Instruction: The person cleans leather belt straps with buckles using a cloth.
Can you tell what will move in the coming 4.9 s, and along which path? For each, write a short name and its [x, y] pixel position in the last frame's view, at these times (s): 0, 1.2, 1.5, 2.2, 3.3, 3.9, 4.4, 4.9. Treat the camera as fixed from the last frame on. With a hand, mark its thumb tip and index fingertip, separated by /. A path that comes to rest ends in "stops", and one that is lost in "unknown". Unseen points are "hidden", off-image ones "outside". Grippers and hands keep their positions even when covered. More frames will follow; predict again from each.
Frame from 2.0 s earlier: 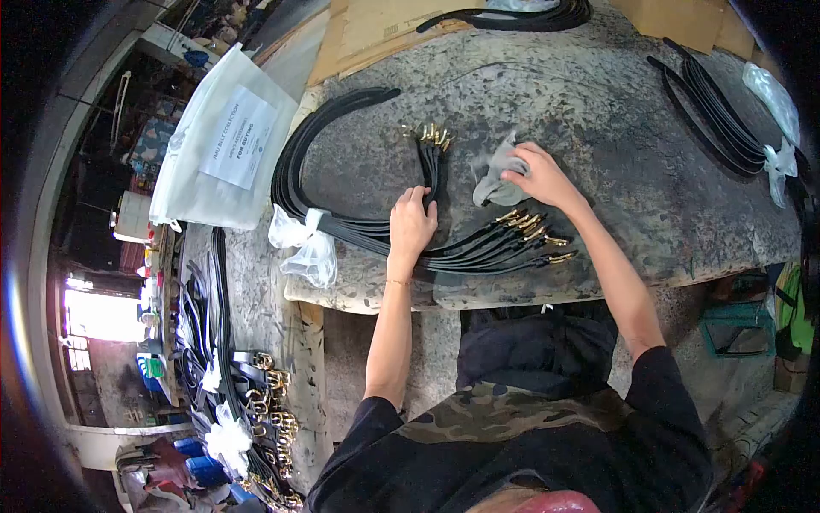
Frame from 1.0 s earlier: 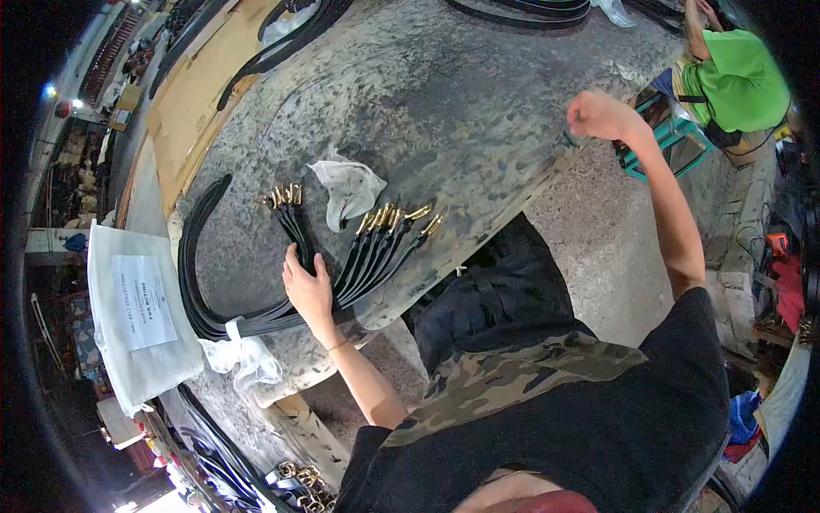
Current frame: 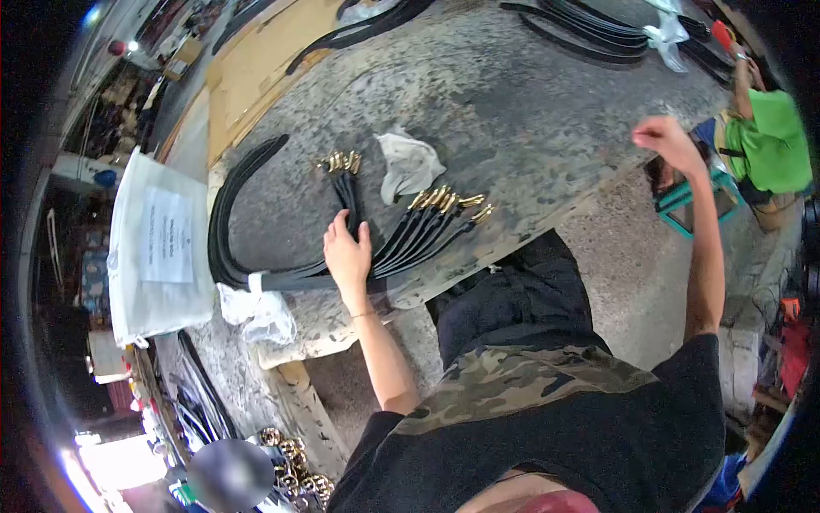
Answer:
small green stick with glowing tip: hidden [474, 87] [408, 103] hidden [420, 116] [416, 121] stops
left hand: [363, 225]/[345, 211] [434, 179]/[413, 157] [432, 177]/[407, 153] [422, 155]/[396, 146] [451, 332]/[452, 352] [516, 339]/[519, 355] [344, 509]/[358, 508] [363, 215]/[352, 210]
right hand: [636, 141]/[635, 138] [486, 91]/[480, 93] [417, 103]/[415, 105] [417, 99]/[414, 104] [423, 117]/[426, 127] [424, 125]/[420, 129] stops

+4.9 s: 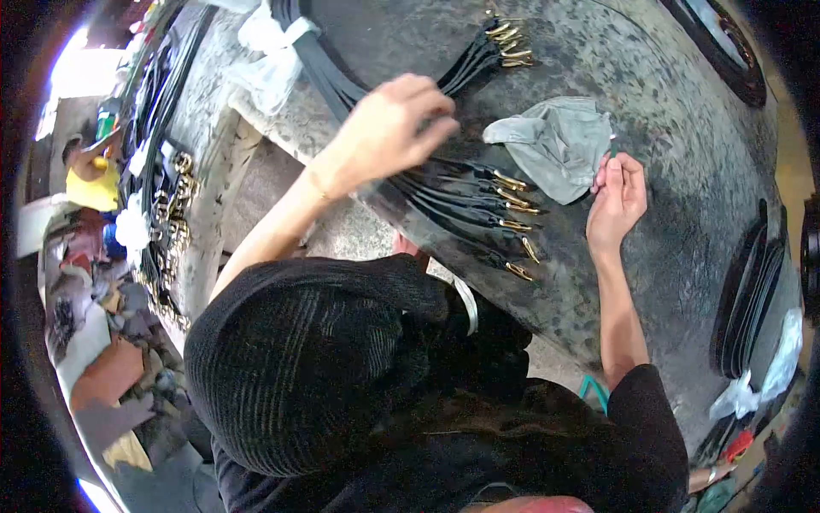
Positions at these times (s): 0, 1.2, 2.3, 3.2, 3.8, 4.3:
grey cloth: [557, 145] [468, 342] [445, 199] [445, 194] [446, 195] [442, 183]
small green stick with glowing tip: [612, 146] [599, 134] [565, 78] [515, 106] [508, 115] [534, 97]
black leather belt with gold buckle: hidden [462, 160] [498, 101] [492, 112] [487, 115] [492, 106]
left hand: [447, 126]/[447, 106] [491, 322]/[495, 314] [479, 113]/[483, 99] [476, 111]/[479, 107] [477, 114]/[478, 108] [458, 138]/[466, 120]
right hand: [614, 162]/[612, 155] [604, 152]/[603, 145] [578, 93]/[571, 80] [524, 109]/[526, 106] [518, 117]/[519, 114] [544, 99]/[540, 99]

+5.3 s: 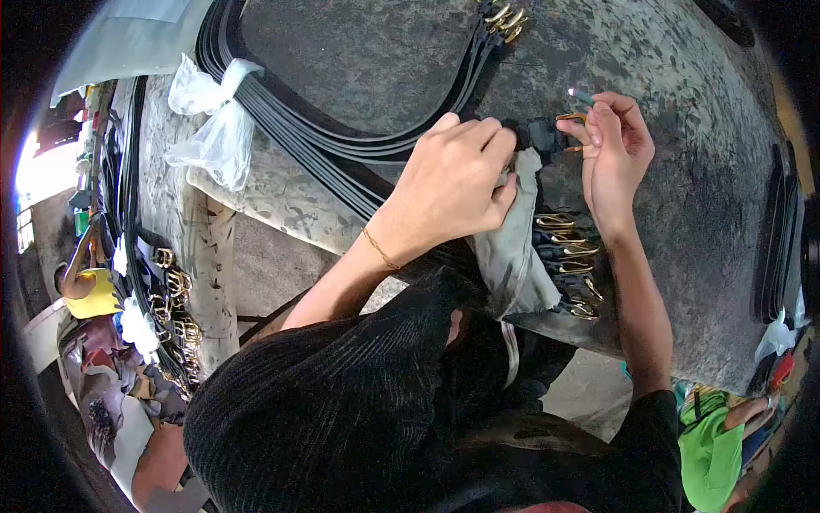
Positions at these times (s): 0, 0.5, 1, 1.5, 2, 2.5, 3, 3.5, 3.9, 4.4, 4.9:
grey cloth: [512, 244] [515, 247] [510, 250] [508, 251] [507, 251] [509, 247] [531, 228] [534, 229] [534, 230] [532, 230] [534, 248]
small green stick with glowing tip: [583, 96] [590, 93] [541, 124] [538, 125] [538, 125] [556, 114] [587, 100] stops
black leather belt with gold buckle: [538, 135] [544, 136] [524, 139] [520, 141] [520, 140] [535, 137] [548, 135] stops
left hand: [501, 181]/[503, 159] [507, 176]/[528, 134] [499, 185]/[511, 159] [499, 182]/[506, 162] [499, 181]/[505, 162] [501, 170]/[503, 152] [520, 160]/[523, 137] [518, 160]/[529, 131] [513, 160]/[521, 123] [516, 163]/[520, 129] [522, 174]/[523, 143]
right hand: [599, 103]/[588, 98] [605, 103]/[597, 97] [550, 125]/[554, 123] [553, 127]/[557, 125] [549, 129]/[553, 127] [566, 114]/[569, 118] [601, 106]/[599, 105] stops

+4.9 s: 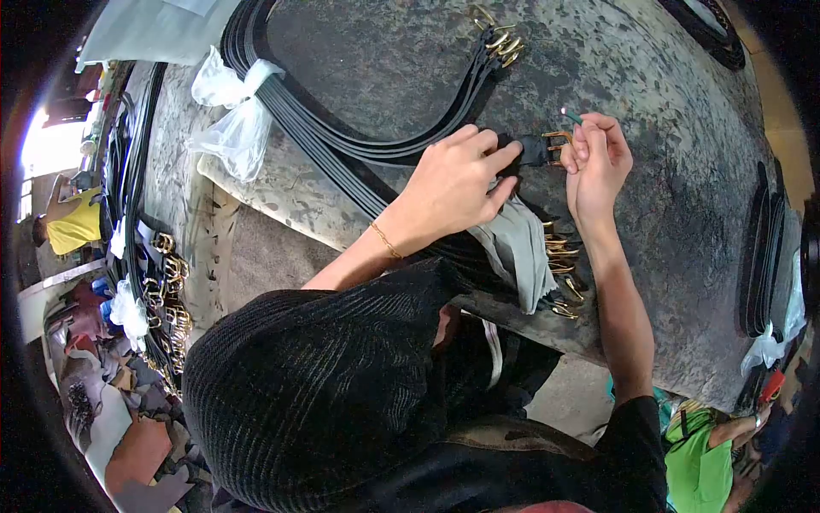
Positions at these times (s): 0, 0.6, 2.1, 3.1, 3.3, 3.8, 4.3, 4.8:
grey cloth: [519, 246] [518, 246] [520, 244] [518, 242] [522, 238] [534, 224] [532, 244] [532, 252]
small green stick with glowing tip: [573, 115] [563, 127] [557, 140] [532, 157] [560, 134] [594, 120] [593, 120] [597, 127]
black leather belt with gold buckle: [530, 150] [534, 151] [531, 153] [524, 150] [531, 151] [543, 152] [544, 154] [548, 159]
left hand: [510, 180]/[512, 154] [516, 178]/[526, 156] [503, 174]/[512, 159] [498, 166]/[500, 161] [497, 192]/[502, 159] [526, 175]/[532, 147] [509, 203]/[517, 198] [544, 175]/[544, 157]
right hand: [583, 122]/[582, 121] [578, 129]/[579, 127] [568, 135]/[570, 136] [542, 157]/[544, 154] [572, 132]/[568, 132] [606, 124]/[601, 121] [605, 125]/[601, 123] [609, 132]/[605, 127]

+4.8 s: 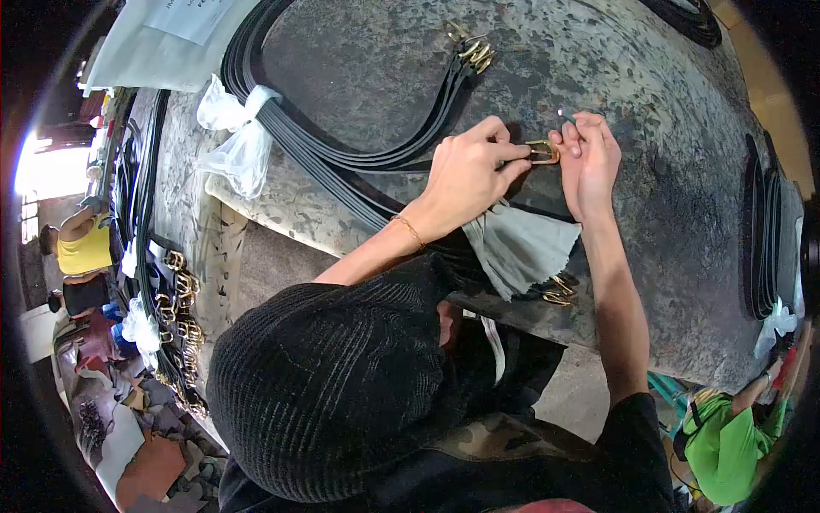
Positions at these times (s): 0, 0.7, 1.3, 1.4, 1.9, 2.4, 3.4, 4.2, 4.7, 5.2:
grey cloth: [516, 244] [516, 244] [516, 245] [513, 242] [520, 245] [519, 242] [514, 241] [452, 228] stops
small green stick with glowing tip: [566, 118] [530, 159] [530, 157] [542, 144] [565, 110] [685, 305] [654, 368] [655, 282] [563, 149] [557, 101]
black leather belt with gold buckle: [523, 154] [515, 158] [515, 159] [515, 157] [529, 158] [542, 165] [539, 170] [508, 167] [510, 169] [515, 175]
left hand: [521, 169]/[519, 153] [501, 158]/[501, 154] [502, 155]/[497, 150] [491, 154]/[488, 141] [516, 173]/[525, 157] [515, 178]/[523, 148] [511, 178]/[519, 149] [472, 164]/[450, 165] [475, 159]/[479, 149] [480, 166]/[474, 158]
right hand: [578, 121]/[574, 118] [538, 151]/[540, 152] [538, 156]/[541, 155] [549, 141]/[550, 142] [581, 119]/[572, 106] [677, 327]/[685, 320] [657, 378]/[652, 400] [656, 301]/[659, 282] [578, 159]/[563, 147] [574, 112]/[566, 99]

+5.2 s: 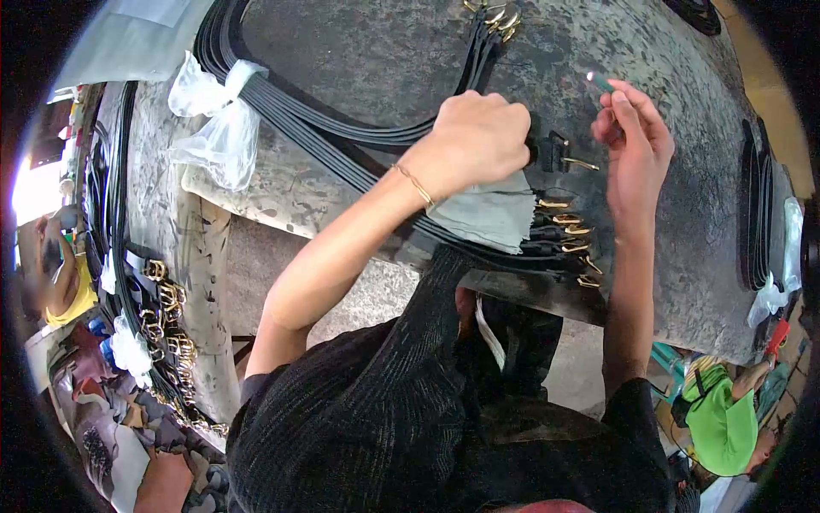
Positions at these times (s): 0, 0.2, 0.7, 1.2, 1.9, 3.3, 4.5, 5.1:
grey cloth: [487, 212] [487, 212] [487, 212] [502, 222] [511, 216] [508, 211] [507, 215] [509, 219]
small green stick with glowing tip: [600, 82] [596, 75] [584, 83] [602, 105] [580, 113] [580, 121] [546, 157] [574, 147]
left hand: [512, 144]/[502, 135] [515, 137]/[508, 126] [516, 136]/[512, 132] [546, 163]/[533, 150] [548, 151]/[539, 147] [527, 168]/[530, 145] [520, 154]/[523, 143] [541, 164]/[543, 132]
right hand: [618, 96]/[607, 81] [617, 90]/[601, 76] [598, 88]/[585, 79] [609, 122]/[597, 120] [596, 122]/[587, 111] [592, 131]/[588, 119] [556, 161]/[556, 146] [583, 148]/[586, 142]

